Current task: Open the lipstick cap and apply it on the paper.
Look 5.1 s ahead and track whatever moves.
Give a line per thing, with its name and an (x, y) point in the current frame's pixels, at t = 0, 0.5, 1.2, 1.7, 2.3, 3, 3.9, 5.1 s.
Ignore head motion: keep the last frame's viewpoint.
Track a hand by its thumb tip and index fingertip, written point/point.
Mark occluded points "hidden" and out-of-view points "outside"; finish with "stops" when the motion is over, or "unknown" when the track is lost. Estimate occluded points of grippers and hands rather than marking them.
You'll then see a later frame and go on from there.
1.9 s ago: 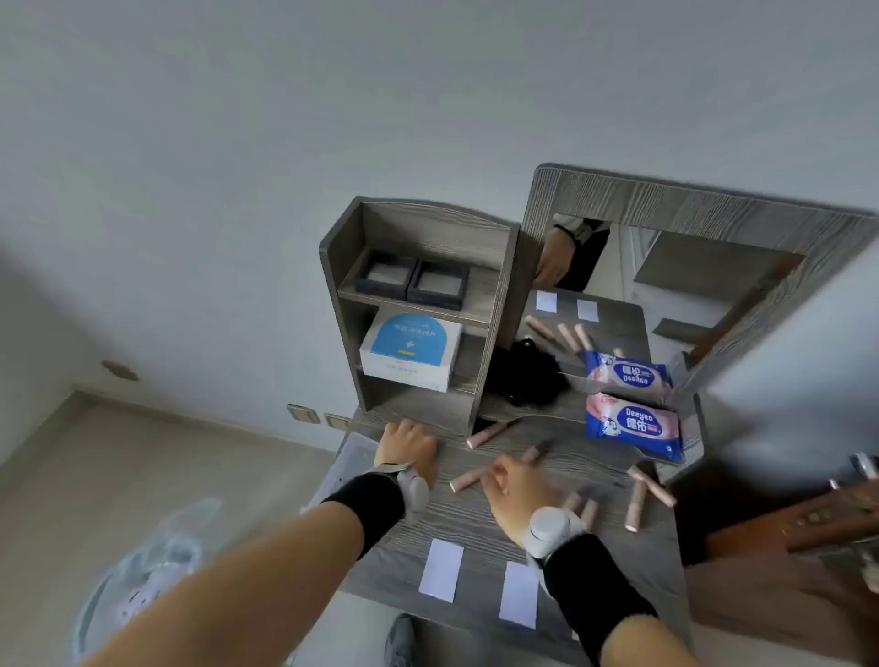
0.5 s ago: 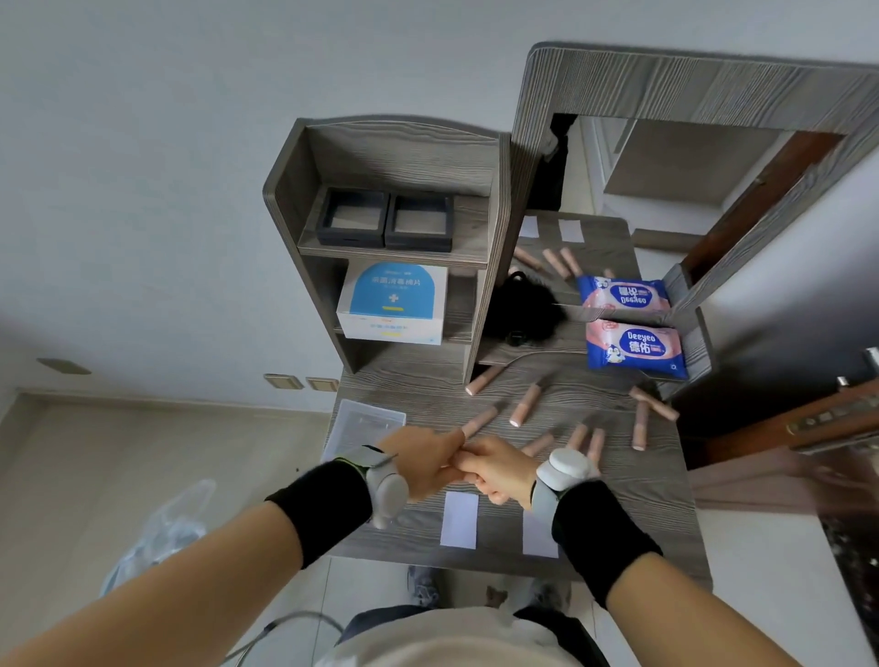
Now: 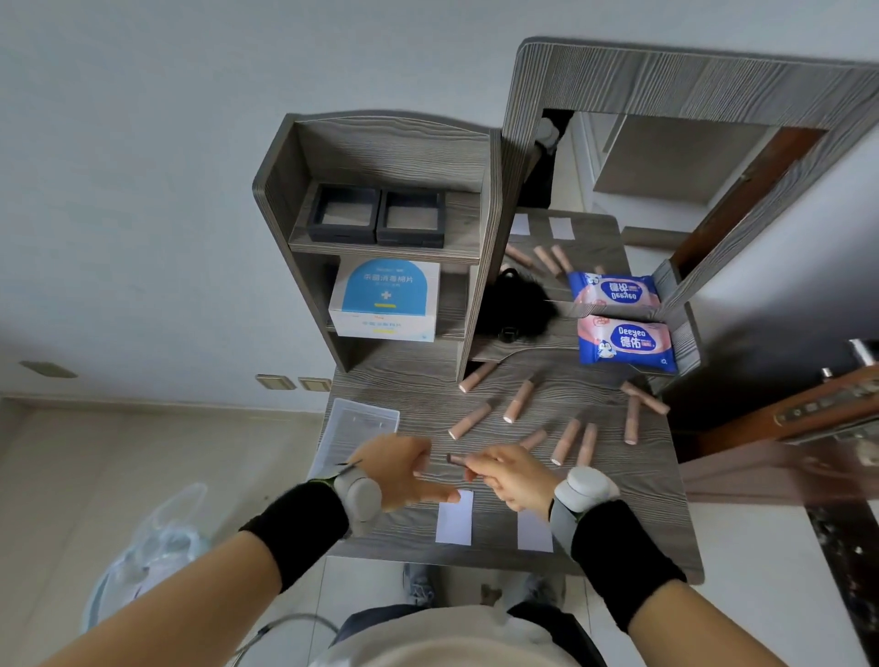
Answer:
pink lipstick tube: (463, 461) (462, 462) (474, 487) (464, 484) (456, 495) (454, 495) (478, 484) (466, 477)
left hand: (460, 492)/(413, 470) (467, 458)/(456, 474) (469, 479)/(469, 487) (435, 510)/(425, 519) (438, 517)/(429, 530) (437, 518)/(434, 534) (464, 503)/(450, 521) (456, 466)/(455, 472)
right hand: (462, 456)/(469, 476) (461, 469)/(466, 475) (472, 473)/(456, 494) (462, 484)/(472, 496) (458, 493)/(468, 503) (459, 491)/(469, 499) (492, 490)/(487, 498) (474, 478)/(463, 484)

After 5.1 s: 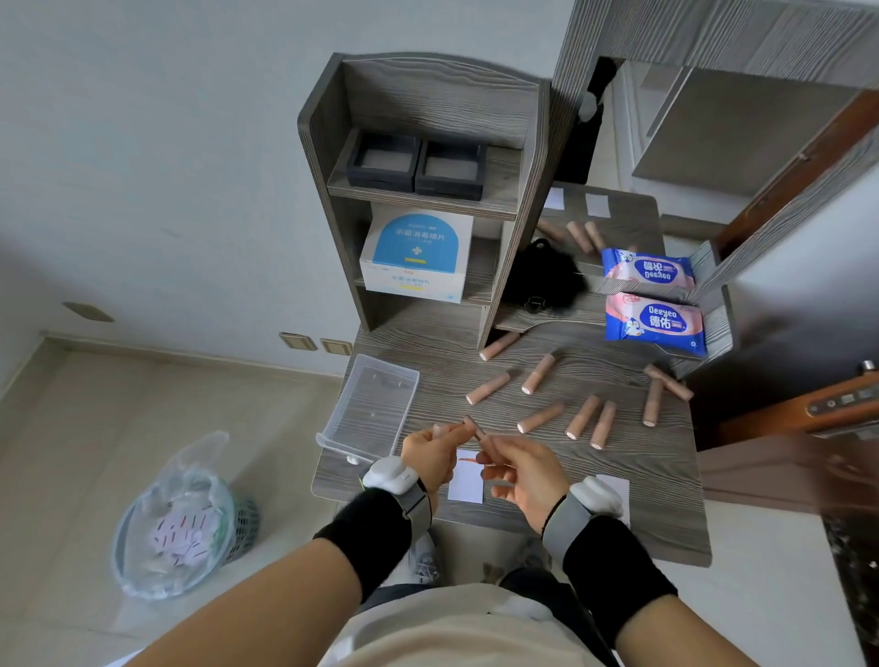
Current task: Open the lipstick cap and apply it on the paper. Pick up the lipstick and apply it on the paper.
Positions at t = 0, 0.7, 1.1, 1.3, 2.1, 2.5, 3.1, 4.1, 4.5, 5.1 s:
pink lipstick tube: (482, 437) (489, 436) (485, 449) (481, 445) (419, 452) (429, 452) hidden hidden hidden hidden
pink lipstick tube: (489, 388) (489, 388) (489, 388) (489, 388) (477, 393) (489, 387) (485, 425) (498, 413) (492, 413) (491, 423)
left hand: (473, 426)/(472, 433) (462, 443)/(483, 450) (485, 452)/(479, 451) (473, 444)/(472, 448) (424, 446)/(427, 446) (429, 450)/(433, 451) (489, 439)/(490, 396) (493, 427)/(451, 437) (492, 411)/(491, 416) (491, 415)/(487, 419)
right hand: (490, 439)/(479, 444) (504, 433)/(502, 442) (492, 442)/(494, 447) (483, 435)/(487, 445) (476, 374)/(474, 400) (476, 397)/(490, 402) (487, 426)/(505, 445) (504, 417)/(494, 436) (492, 420)/(493, 428) (501, 421)/(492, 445)

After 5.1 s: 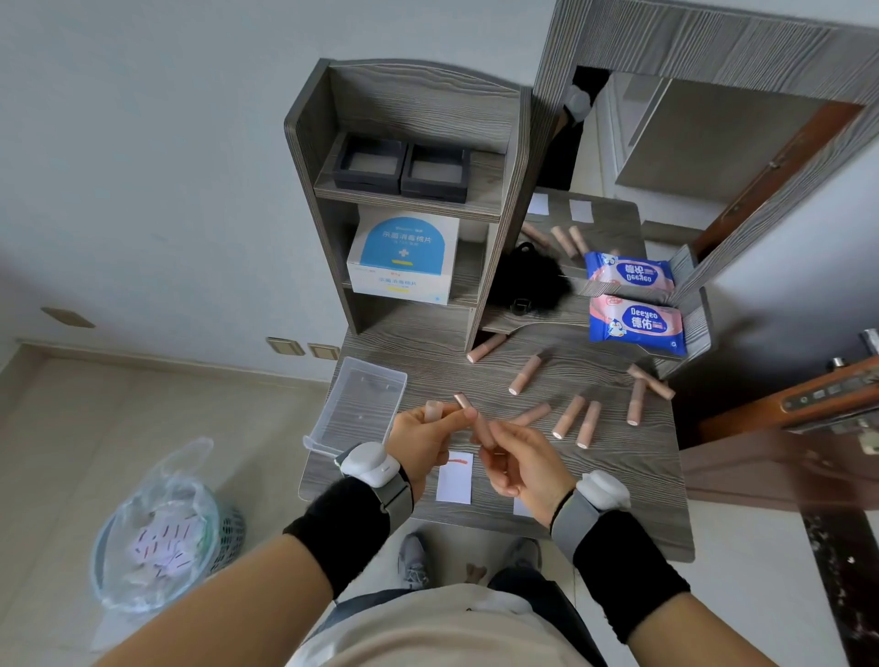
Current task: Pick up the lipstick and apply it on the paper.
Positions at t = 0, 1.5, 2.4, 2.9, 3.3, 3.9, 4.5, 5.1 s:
pink lipstick tube: (477, 422) (457, 471) (472, 475) (491, 454) (494, 443) (484, 437) (478, 436) (468, 452)
left hand: (477, 414)/(473, 418) (439, 490)/(422, 495) (441, 488)/(433, 497) (450, 487)/(435, 497) (486, 436)/(486, 441) (478, 425)/(474, 430) (474, 427)/(470, 433) (465, 460)/(462, 449)
right hand: (487, 420)/(478, 444) (465, 466)/(468, 480) (477, 470)/(486, 487) (501, 463)/(499, 466) (499, 437)/(482, 444) (487, 437)/(481, 438) (480, 440)/(477, 441) (487, 438)/(483, 450)

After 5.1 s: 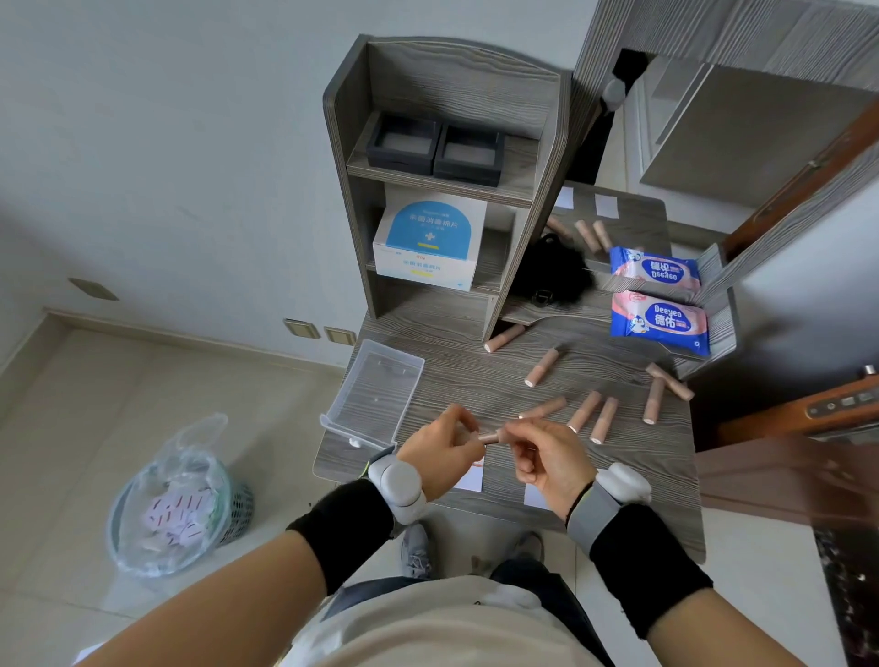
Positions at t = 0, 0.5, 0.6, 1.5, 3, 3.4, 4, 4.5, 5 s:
pink lipstick tube: (485, 437) (478, 432) (472, 431) (415, 455) hidden hidden hidden (437, 455) (437, 455)
pink lipstick tube: (504, 337) (504, 337) (504, 337) (499, 350) (489, 404) (491, 421) (531, 421) (540, 466) (533, 478)
left hand: (481, 446)/(479, 435) (476, 433)/(475, 431) (472, 435)/(471, 431) (421, 450)/(424, 452) (495, 426)/(483, 384) (501, 425)/(469, 426) (526, 430)/(517, 436) (525, 449)/(523, 458) (516, 465)/(514, 477)
right hand: (503, 425)/(500, 438) (486, 422)/(485, 434) (477, 422)/(476, 437) (482, 357)/(492, 354) (513, 399)/(490, 405) (489, 419)/(489, 433) (526, 429)/(532, 431) (529, 455)/(513, 468) (527, 464)/(514, 485)

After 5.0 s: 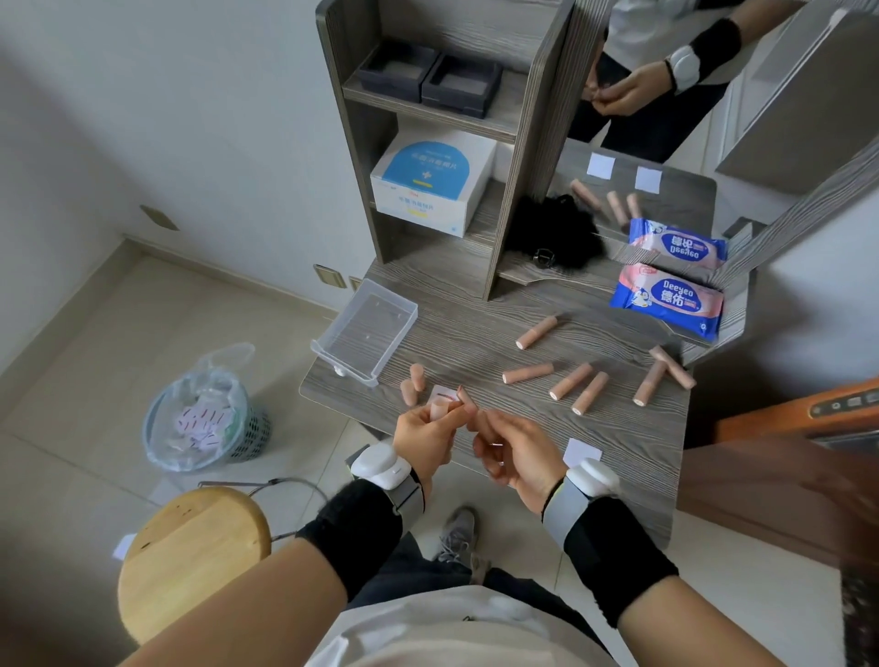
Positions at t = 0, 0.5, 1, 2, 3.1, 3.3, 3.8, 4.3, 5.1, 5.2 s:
pink lipstick tube: (477, 415) (458, 412) (452, 418) (439, 421) (492, 397) (496, 392) (489, 387) (487, 384) (467, 407) (458, 411)
left hand: (473, 409)/(469, 419) (458, 418)/(459, 426) (420, 426)/(419, 437) (417, 424)/(406, 440) (483, 383)/(480, 394) (492, 379)/(487, 387) (486, 374)/(481, 383) (486, 376)/(481, 384) (462, 413)/(462, 407) (461, 415)/(459, 412)
right hand: (484, 410)/(469, 428) (461, 418)/(455, 432) (452, 423)/(460, 432) (451, 424)/(457, 428) (503, 384)/(471, 388) (498, 389)/(488, 390) (492, 389)/(488, 390) (492, 386)/(485, 391) (476, 396)/(481, 404) (471, 400)/(474, 410)

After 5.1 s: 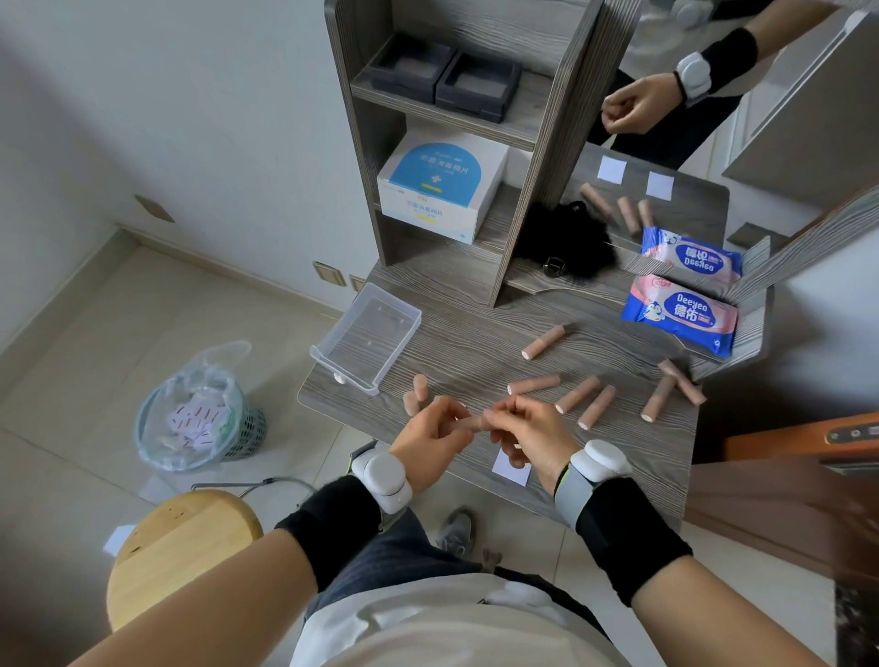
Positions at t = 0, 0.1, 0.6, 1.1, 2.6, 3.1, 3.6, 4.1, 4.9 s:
pink lipstick tube: (474, 424) (464, 427) (405, 429) (400, 423) stops
pink lipstick tube: (534, 384) (534, 384) (534, 384) (534, 384) (509, 392) (516, 426) (534, 405) (511, 418) (517, 407)
left hand: (469, 429)/(468, 423) (467, 431)/(465, 428) (432, 429)/(424, 434) (405, 429)/(396, 432) (521, 413)/(496, 386) (526, 432)/(495, 432) (519, 421)/(487, 437) (516, 406)/(509, 412) (527, 403)/(519, 417)
right hand: (484, 413)/(488, 420) (478, 416)/(481, 426) (440, 422)/(438, 440) (447, 443)/(455, 455) (524, 377)/(525, 384) (519, 422)/(517, 438) (543, 403)/(536, 419) (516, 413)/(497, 411) (520, 413)/(511, 426)

